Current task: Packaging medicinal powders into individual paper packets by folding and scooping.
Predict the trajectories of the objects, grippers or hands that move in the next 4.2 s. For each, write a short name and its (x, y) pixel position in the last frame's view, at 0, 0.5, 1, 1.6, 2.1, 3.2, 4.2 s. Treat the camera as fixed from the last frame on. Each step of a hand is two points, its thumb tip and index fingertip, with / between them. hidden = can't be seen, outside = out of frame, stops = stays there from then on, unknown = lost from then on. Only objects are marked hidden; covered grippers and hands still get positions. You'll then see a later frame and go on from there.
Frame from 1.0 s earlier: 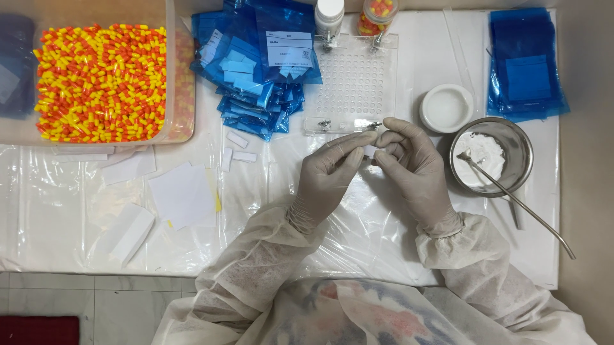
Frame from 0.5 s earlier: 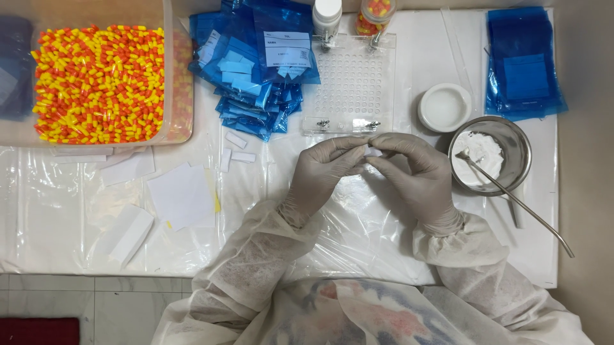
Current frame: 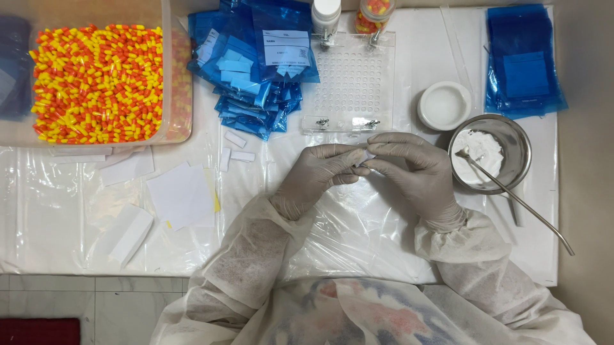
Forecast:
small white folded paper packet: (368, 157) (371, 161) (370, 151) (370, 156) (368, 153) (365, 147) (359, 147)
left hand: (360, 153)/(366, 152) (364, 162)/(370, 161) (365, 154)/(362, 145) (363, 162)/(368, 153) (367, 160)/(361, 150) (370, 158)/(365, 147) (360, 149)/(360, 139)
right hand: (365, 163)/(373, 148) (361, 173)/(370, 149) (367, 161)/(370, 138) (370, 163)/(377, 144) (363, 162)/(370, 142) (368, 149)/(371, 141) (363, 151)/(364, 147)

